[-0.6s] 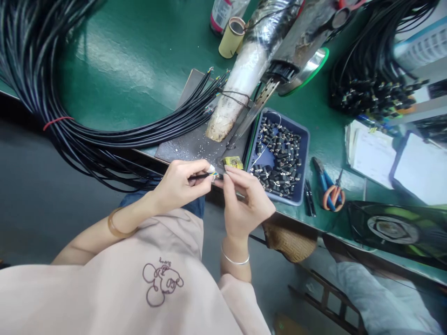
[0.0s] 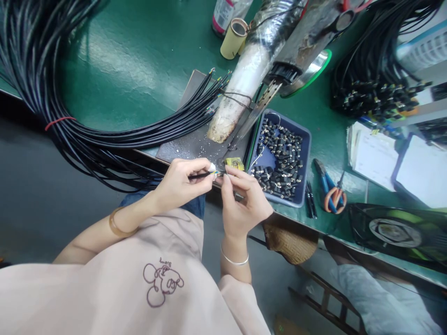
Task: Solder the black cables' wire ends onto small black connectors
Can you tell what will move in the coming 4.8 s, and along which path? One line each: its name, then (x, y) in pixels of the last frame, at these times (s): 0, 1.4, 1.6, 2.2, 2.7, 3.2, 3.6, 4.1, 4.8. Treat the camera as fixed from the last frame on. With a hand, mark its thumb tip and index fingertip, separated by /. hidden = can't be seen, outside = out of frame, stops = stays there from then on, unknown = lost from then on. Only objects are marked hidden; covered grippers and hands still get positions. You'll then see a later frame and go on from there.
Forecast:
black cable with colored wire ends: (198, 175) (201, 167) (201, 166) (200, 170) (191, 169) (190, 172) (189, 172) (193, 172) (196, 165)
small black connector: (221, 173) (224, 165) (225, 163) (222, 166) (219, 169) (215, 174) (214, 176) (220, 173) (223, 164)
left hand: (211, 176)/(205, 183) (214, 166)/(207, 175) (215, 165)/(208, 174) (214, 168)/(205, 177) (212, 171)/(201, 183) (207, 176)/(197, 189) (209, 175)/(201, 183) (210, 176)/(200, 188) (213, 167)/(205, 177)
right hand: (223, 177)/(222, 180) (221, 169)/(220, 178) (221, 167)/(220, 175) (220, 173)/(220, 180) (221, 173)/(222, 178) (217, 177)/(213, 173) (217, 180)/(213, 177) (223, 174)/(223, 180) (225, 171)/(223, 173)

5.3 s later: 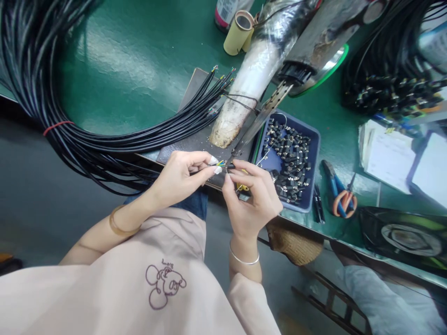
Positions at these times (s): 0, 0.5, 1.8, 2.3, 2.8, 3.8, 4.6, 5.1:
black cable with colored wire ends: (198, 168) (197, 167) (192, 179) (192, 187) (192, 188) (190, 191) (190, 189) (187, 200)
small black connector: (230, 166) (230, 167) (220, 184) (219, 191) (215, 193) (214, 200) (214, 202) (213, 212)
thin silver solder wire: (263, 158) (264, 158) (267, 164) (268, 169) (271, 159) (269, 158) (269, 159) (263, 166)
left hand: (218, 169)/(212, 178) (218, 170)/(211, 180) (210, 183)/(202, 194) (211, 191)/(202, 203) (208, 189)/(197, 203) (209, 195)/(190, 209) (209, 196)/(202, 204) (208, 212)/(199, 217)
right hand: (227, 175)/(225, 178) (229, 177)/(228, 182) (225, 186)/(220, 184) (219, 190)/(215, 191) (217, 194)/(212, 199) (218, 194)/(212, 195) (218, 197)/(212, 199) (210, 195)/(213, 195)

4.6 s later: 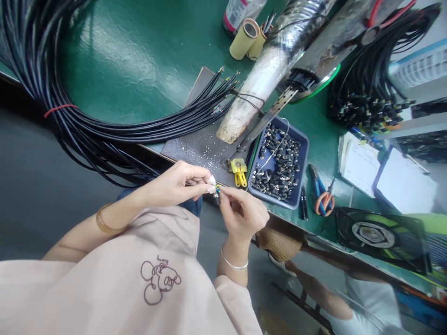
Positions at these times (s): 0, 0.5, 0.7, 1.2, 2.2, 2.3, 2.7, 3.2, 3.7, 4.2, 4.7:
black cable with colored wire ends: (196, 181) (192, 192) (196, 180) (200, 177) (204, 168) (205, 167) (205, 164) (204, 166) (205, 171) (208, 165) (208, 163)
small black connector: (217, 195) (216, 203) (223, 186) (228, 180) (229, 168) (230, 166) (232, 163) (231, 165) (231, 171) (232, 165) (234, 163)
thin silver solder wire: (271, 155) (266, 162) (265, 166) (271, 159) (262, 162) (262, 162) (261, 157) (260, 155) (276, 166) (272, 156) (270, 157)
left hand: (213, 188)/(206, 196) (212, 203)/(203, 208) (214, 185)/(210, 190) (218, 179)/(212, 186) (218, 169)/(214, 175) (219, 167)/(215, 174) (223, 165)/(220, 170) (222, 166)/(220, 170) (220, 171)/(212, 179) (222, 165)/(212, 172) (223, 163)/(216, 171)
right hand: (220, 190)/(216, 191) (215, 187)/(216, 188) (231, 184)/(226, 177) (226, 180)/(222, 179) (229, 175)/(229, 180) (230, 174)/(228, 180) (230, 169)/(230, 175) (228, 171)/(229, 179) (267, 184)/(266, 187) (230, 175)/(232, 179) (229, 173)/(232, 177)

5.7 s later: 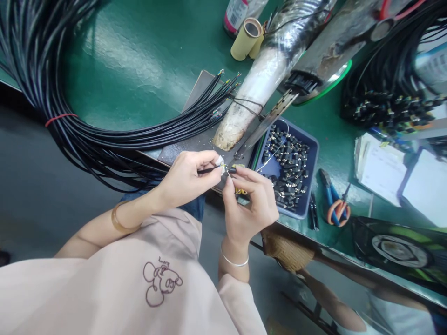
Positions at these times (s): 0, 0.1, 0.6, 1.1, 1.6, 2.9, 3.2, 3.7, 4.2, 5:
black cable with colored wire ends: (205, 170) (205, 170) (204, 182) (191, 183) (194, 184) (202, 169) (202, 169) (202, 173) (199, 183) (199, 171)
small black connector: (231, 169) (231, 170) (230, 183) (223, 189) (222, 190) (232, 170) (232, 170) (230, 174) (226, 191) (228, 175)
thin silver solder wire: (270, 160) (270, 160) (265, 166) (255, 168) (253, 169) (266, 166) (264, 166) (261, 171) (260, 172) (265, 170)
left hand: (219, 170)/(210, 179) (219, 170)/(211, 178) (217, 184)/(216, 191) (213, 194)/(209, 200) (215, 197)/(205, 199) (223, 173)/(214, 181) (223, 173)/(216, 180) (220, 178)/(214, 185) (216, 189)/(214, 195) (220, 174)/(214, 181)
right hand: (228, 178)/(228, 183) (228, 180)/(228, 186) (239, 182)/(234, 187) (223, 186)/(220, 191) (222, 188)/(218, 190) (230, 175)/(231, 178) (228, 176)/(228, 180) (232, 182)/(234, 186) (230, 184)/(226, 198) (234, 184)/(235, 186)

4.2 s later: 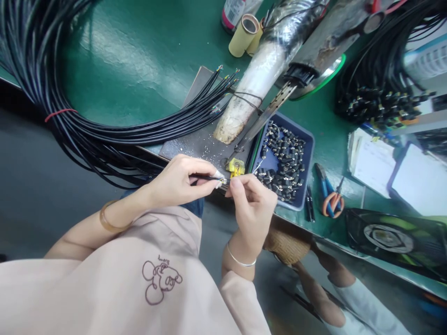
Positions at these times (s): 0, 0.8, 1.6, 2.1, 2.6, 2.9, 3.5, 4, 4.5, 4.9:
black cable with colored wire ends: (200, 177) (201, 165) (202, 162) (202, 161) (202, 175) (196, 178) (194, 181) (197, 177) (194, 174) (199, 169)
small black connector: (227, 183) (229, 168) (231, 164) (231, 164) (230, 181) (225, 180) (217, 184) (219, 179) (225, 180) (227, 171)
thin silver solder wire: (259, 164) (264, 162) (261, 158) (262, 157) (276, 161) (270, 157) (270, 164) (270, 164) (277, 160) (267, 161)
left hand: (217, 181)/(215, 188) (221, 167)/(215, 174) (222, 163)/(219, 170) (223, 164)/(222, 171) (217, 177)/(218, 182) (212, 179)/(208, 188) (212, 184)/(205, 190) (212, 178)/(209, 185) (220, 183)/(214, 184) (222, 174)/(214, 176)
right hand: (231, 176)/(227, 191) (234, 177)/(236, 179) (229, 171)/(230, 174) (230, 170)/(230, 174) (249, 176)/(245, 179) (227, 179)/(222, 188) (219, 186)/(213, 180) (219, 183)/(217, 179) (274, 202)/(268, 196) (226, 179)/(228, 182)

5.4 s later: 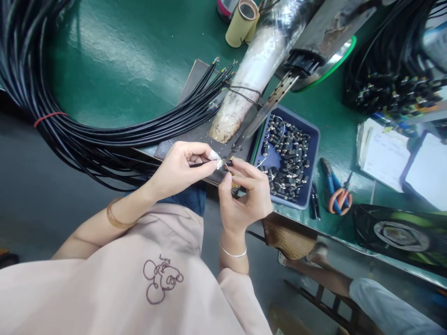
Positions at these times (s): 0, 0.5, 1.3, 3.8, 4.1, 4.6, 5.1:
black cable with colored wire ends: (198, 164) (200, 167) (199, 164) (147, 188) (147, 188) (147, 188) hidden
small black connector: (228, 163) (228, 166) (228, 166) (171, 190) (171, 190) (171, 190) hidden
thin silver solder wire: (263, 160) (261, 162) (262, 159) (295, 222) (299, 192) (299, 140) (305, 131)
black cable with colored wire ends: hidden hidden hidden hidden hidden (174, 116) (212, 243)
left hand: (221, 168)/(213, 170) (220, 172)/(213, 174) (220, 169)/(214, 176) (186, 140)/(184, 143) (181, 148)/(181, 151) (172, 121)/(175, 115) (204, 257)/(207, 258)
right hand: (226, 173)/(226, 180) (226, 176)/(227, 182) (228, 172)/(226, 183) (277, 227)/(282, 216) (285, 196)/(290, 206) (274, 168)/(277, 171) (285, 161)/(288, 167)

